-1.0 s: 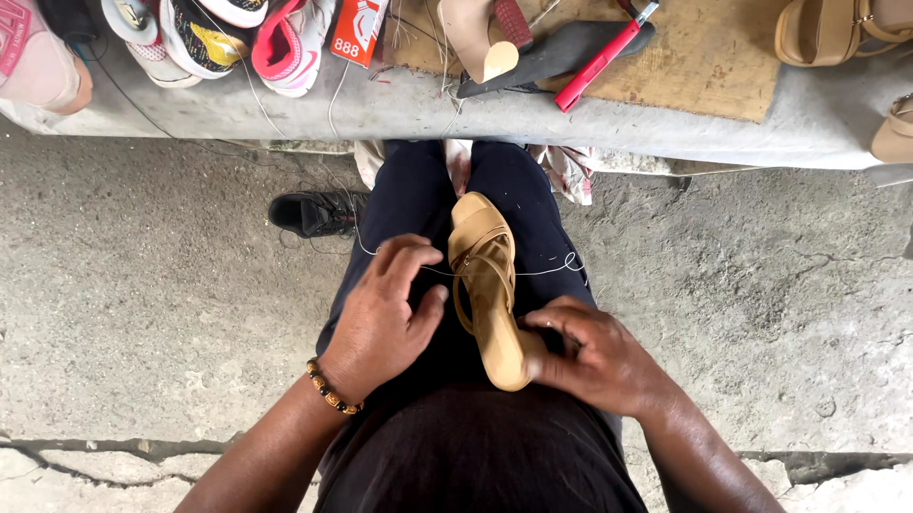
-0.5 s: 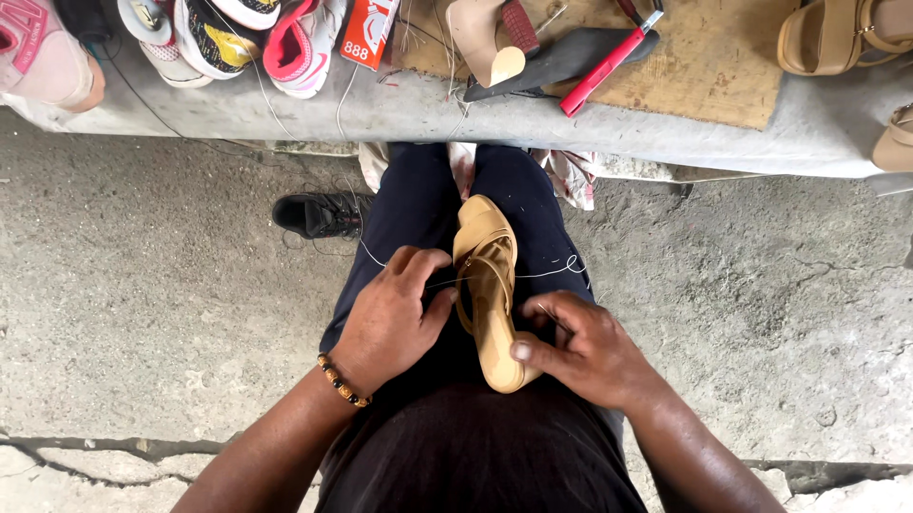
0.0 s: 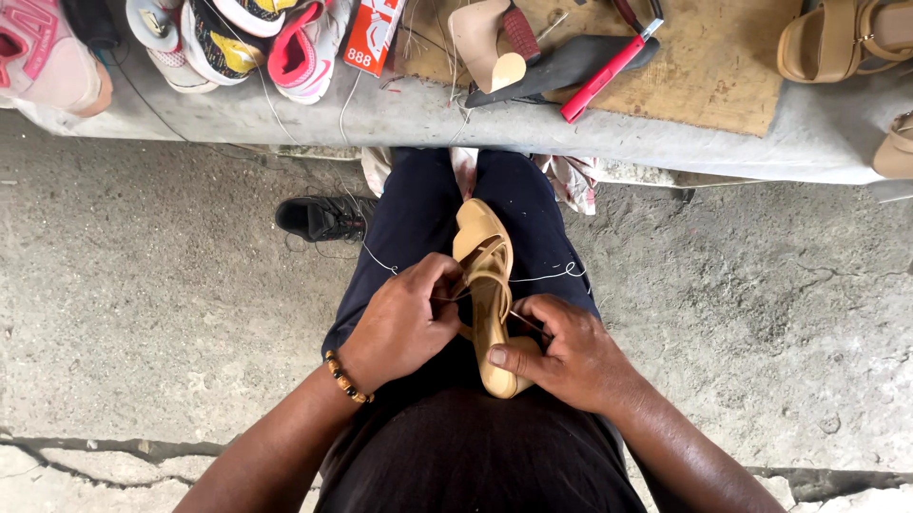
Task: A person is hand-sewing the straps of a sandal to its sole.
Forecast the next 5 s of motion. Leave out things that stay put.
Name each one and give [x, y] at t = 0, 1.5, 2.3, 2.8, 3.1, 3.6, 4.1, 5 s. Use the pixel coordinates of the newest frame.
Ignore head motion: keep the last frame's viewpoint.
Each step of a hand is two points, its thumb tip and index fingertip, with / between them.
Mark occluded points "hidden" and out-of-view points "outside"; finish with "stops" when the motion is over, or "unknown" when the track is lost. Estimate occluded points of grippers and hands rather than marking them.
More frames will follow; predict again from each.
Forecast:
tan block-heel strappy sandal: [489, 295] [490, 296] [471, 300] [463, 298] [462, 299] [464, 298] [476, 302] [488, 311]
thin metal stitching awl: [531, 323] [524, 318] [515, 304] [506, 310] [506, 309] [506, 308] [508, 301] [520, 308]
white sewing thread: [542, 278] [541, 274] [521, 275] stops
left hand: [452, 309]/[460, 276] [454, 282]/[448, 252] [473, 343]/[473, 287] [459, 338]/[464, 277] [457, 338]/[463, 276] [460, 337]/[466, 278] [470, 327]/[477, 290] [484, 341]/[493, 288]
right hand: [489, 353]/[510, 320] [496, 336]/[509, 331] [539, 333]/[513, 297] [520, 325]/[501, 295] [521, 324]/[501, 296] [524, 324]/[503, 297] [545, 320]/[511, 298] [564, 328]/[525, 306]

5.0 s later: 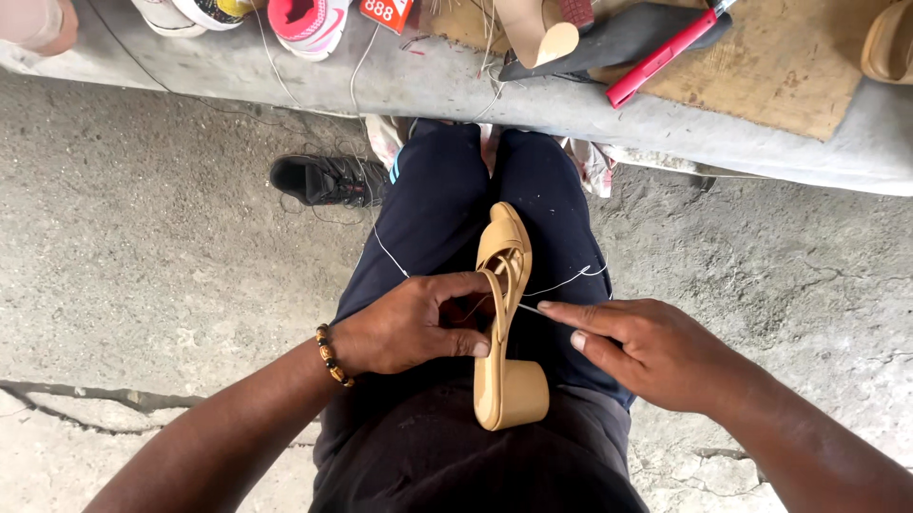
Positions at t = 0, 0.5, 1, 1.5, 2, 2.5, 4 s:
tan block-heel strappy sandal: [504, 313] [492, 305] [496, 301] [497, 304] [501, 306] [501, 303] [474, 300]
thin metal stitching awl: [536, 311] [530, 304] [533, 295] [528, 298] [521, 298] [522, 298] [590, 299]
left hand: [498, 348]/[509, 287] [490, 349]/[498, 284] [471, 329]/[481, 274] [451, 317]/[453, 323] [492, 293]/[499, 274] [470, 355]/[476, 357] [418, 296]/[431, 262]
right hand: [583, 337]/[542, 308] [572, 320]/[524, 297] [559, 309]/[522, 285] [540, 305]/[512, 300] [522, 304]/[519, 307] [521, 302]/[522, 315] [609, 293]/[570, 320]

